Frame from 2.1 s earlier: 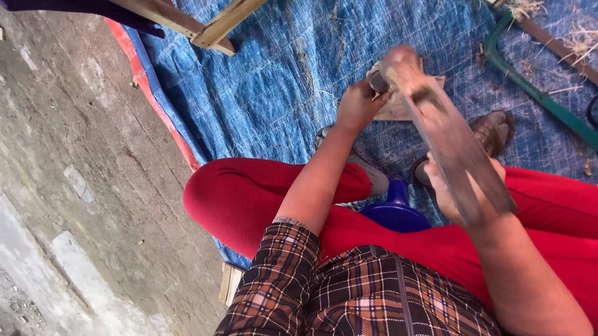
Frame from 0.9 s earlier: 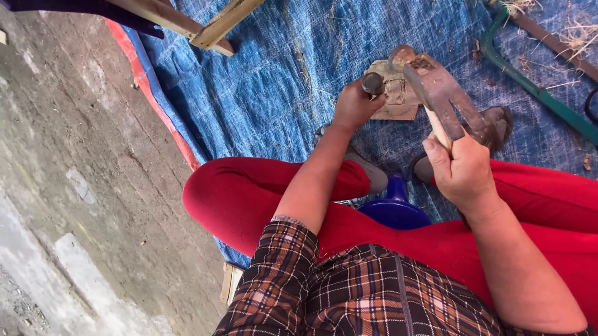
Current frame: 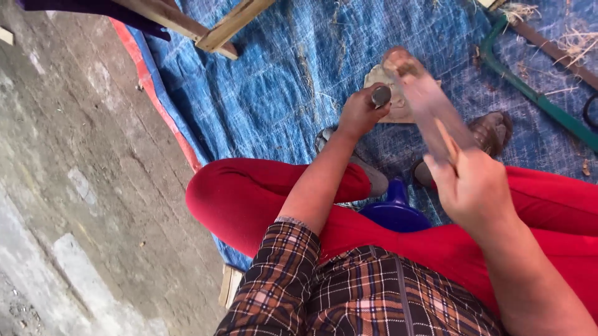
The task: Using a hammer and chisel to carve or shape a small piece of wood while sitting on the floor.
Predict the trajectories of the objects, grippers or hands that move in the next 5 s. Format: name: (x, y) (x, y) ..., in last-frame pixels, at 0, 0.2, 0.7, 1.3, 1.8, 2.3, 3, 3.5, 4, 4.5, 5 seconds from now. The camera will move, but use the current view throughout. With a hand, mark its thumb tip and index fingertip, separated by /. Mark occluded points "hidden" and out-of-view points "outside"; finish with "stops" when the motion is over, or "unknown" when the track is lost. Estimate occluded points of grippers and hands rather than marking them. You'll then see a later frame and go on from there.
claw hammer: (441, 135) (419, 142) (459, 134) (450, 136) (475, 117) (416, 124) (420, 148) (404, 184) (401, 184) (404, 192) (405, 190)
wooden-handled chisel: (379, 96) (378, 95) (375, 92) (358, 79) (360, 77) (366, 87) (345, 95) (339, 88) (349, 98) (357, 100) (356, 99)
left hand: (387, 106)/(387, 88) (385, 103)/(379, 101) (377, 95)/(380, 76) (374, 85)/(369, 72) (374, 87)/(372, 70) (381, 87)/(369, 78) (363, 104)/(358, 89) (352, 92)/(346, 82) (365, 104)/(357, 92) (371, 110)/(364, 98) (367, 106)/(361, 106)
right hand: (434, 163)/(433, 126) (419, 161)/(427, 147) (450, 134)/(439, 146) (435, 141)/(436, 147) (456, 150)/(444, 146) (408, 159)/(408, 127) (414, 167)/(414, 174) (403, 191)/(405, 181) (398, 196)/(403, 174) (397, 207)/(407, 183) (399, 207)/(413, 187)

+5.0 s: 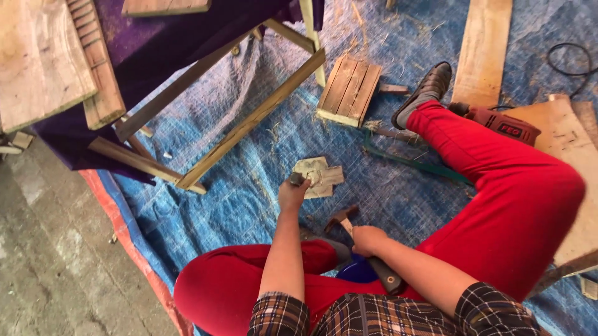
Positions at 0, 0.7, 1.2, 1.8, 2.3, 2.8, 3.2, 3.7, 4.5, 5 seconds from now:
claw hammer: (354, 235) (346, 216) (367, 184) (356, 177) (355, 179) (338, 161) (330, 159) (327, 165) (327, 165) (469, 247)
wooden-handled chisel: (298, 179) (294, 167) (294, 170) (296, 171) (296, 171) (301, 170) (303, 167) (303, 167) (303, 165) (293, 152)
left hand: (307, 181)/(303, 184) (303, 170)/(295, 165) (304, 171)/(297, 165) (304, 172)/(299, 165) (305, 173)/(299, 164) (309, 172)/(303, 163) (310, 171)/(303, 164) (311, 169)/(302, 163) (311, 166)/(305, 170) (304, 156)/(298, 155)
right hand: (355, 249)/(359, 233) (347, 223)/(350, 223) (371, 194)/(358, 184) (355, 191)/(350, 180) (353, 191)/(348, 182) (340, 184)/(335, 164) (334, 172)/(330, 163) (333, 177)/(329, 170) (334, 178)/(331, 172) (467, 210)/(473, 216)

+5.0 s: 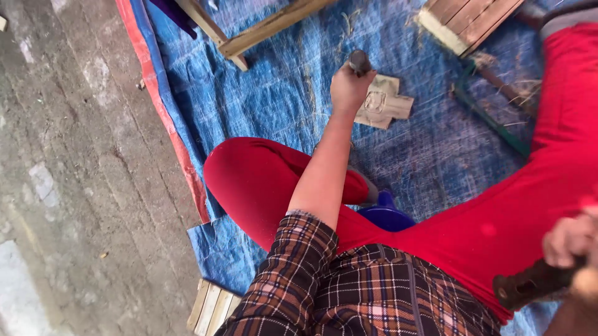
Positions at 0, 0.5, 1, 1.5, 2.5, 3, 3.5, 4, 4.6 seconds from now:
claw hammer: (542, 278) (578, 204) (505, 231) (490, 225) (508, 169) (422, 95) (406, 91) (414, 89) (410, 105)
wooden-handled chisel: (359, 63) (386, 21) (351, 68) (360, 68) (369, 79) (378, 75) (371, 76) (373, 82) (371, 83)
left hand: (372, 74)/(365, 69) (390, 43)/(403, 22) (356, 79)/(359, 60) (362, 82)/(374, 62) (374, 91)/(381, 74) (378, 87)/(376, 83) (377, 89)/(376, 81) (371, 93)/(372, 86) (372, 95)/(382, 79)
right hand: (576, 237)/(577, 247) outside (568, 220)/(555, 218) (527, 193)/(511, 190) (477, 173)/(475, 162) (417, 116)/(419, 104) (407, 105)/(410, 104) (410, 105)/(408, 96) (408, 127)/(405, 119)

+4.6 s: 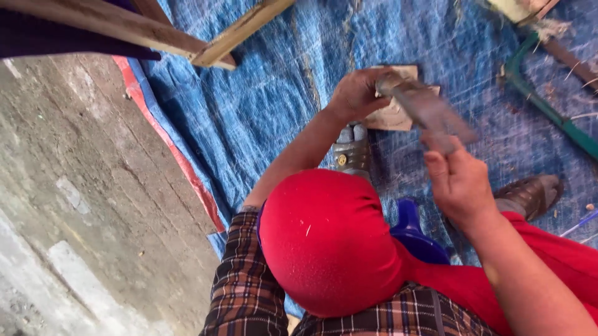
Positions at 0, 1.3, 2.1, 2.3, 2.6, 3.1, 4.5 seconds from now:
claw hammer: (434, 126) (458, 148) (435, 125) (435, 125) (434, 125) (435, 123) (435, 187)
wooden-handled chisel: (383, 87) (356, 65) (353, 55) (347, 53) (335, 65) (345, 79) (399, 123)
left hand: (385, 100)/(396, 83) (366, 69)/(360, 54) (350, 53)/(352, 42) (341, 44)/(341, 37) (318, 51)/(319, 52) (341, 93)/(336, 68) (393, 116)/(402, 105)
right hand: (431, 156)/(427, 142) (451, 149)/(450, 159) (431, 134)/(436, 140) (432, 133)/(436, 141) (430, 133)/(435, 140) (432, 132)/(437, 139) (439, 209)/(442, 193)

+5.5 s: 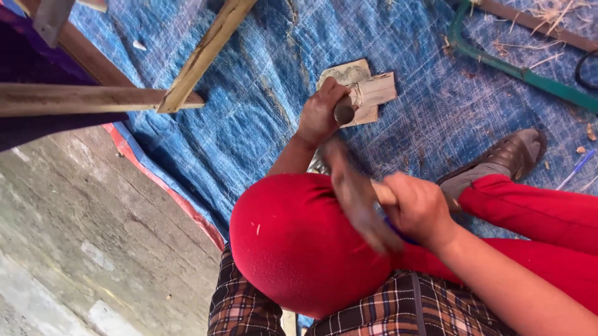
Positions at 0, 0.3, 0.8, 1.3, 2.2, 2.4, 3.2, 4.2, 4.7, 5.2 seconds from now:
claw hammer: (378, 193) (370, 208) (362, 192) (373, 191) (487, 173) (522, 188) (514, 203) (441, 193) (409, 144) (399, 135)
wooden-handled chisel: (345, 109) (336, 114) (335, 118) (344, 132) (329, 110) (320, 104) (324, 108) (354, 101) (350, 95) (356, 99)
left hand: (355, 108)/(350, 93) (352, 109)/(345, 95) (350, 117)/(344, 101) (346, 118)/(346, 111) (339, 124)/(343, 99) (326, 121)/(335, 96) (332, 120)/(332, 95) (357, 110)/(355, 95) (358, 107)/(355, 87) (358, 110)/(357, 83)
right hand: (380, 194)/(385, 183) (373, 201)/(375, 189) (371, 197)/(373, 187) (376, 201)/(385, 193) (458, 189)/(464, 169) (496, 207)/(487, 203) (489, 229)/(474, 218) (422, 191)/(427, 196) (411, 171)/(405, 162) (404, 163)/(405, 156)

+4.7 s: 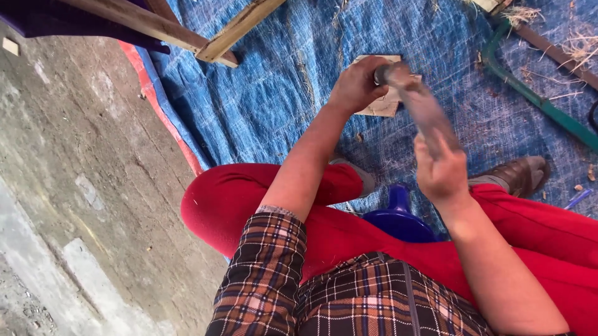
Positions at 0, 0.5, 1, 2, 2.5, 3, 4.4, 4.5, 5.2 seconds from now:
claw hammer: (430, 121) (422, 111) (417, 134) (406, 121) (423, 119) (430, 112) (416, 113) stops
wooden-handled chisel: (381, 77) (385, 82) (381, 86) (377, 82) (377, 92) (371, 93) (355, 66) stops
left hand: (385, 91)/(388, 69) (384, 94)/(391, 65) (386, 95)/(389, 71) (388, 92)/(390, 69) (381, 99)/(385, 76) (376, 101)/(381, 77) (364, 78)/(365, 61) stops
right hand: (426, 148)/(421, 139) (421, 138)/(423, 134) (416, 146)/(414, 130) (411, 142)/(415, 144) (422, 132)/(426, 141) (426, 121)/(430, 129) (415, 121)/(421, 130) stops

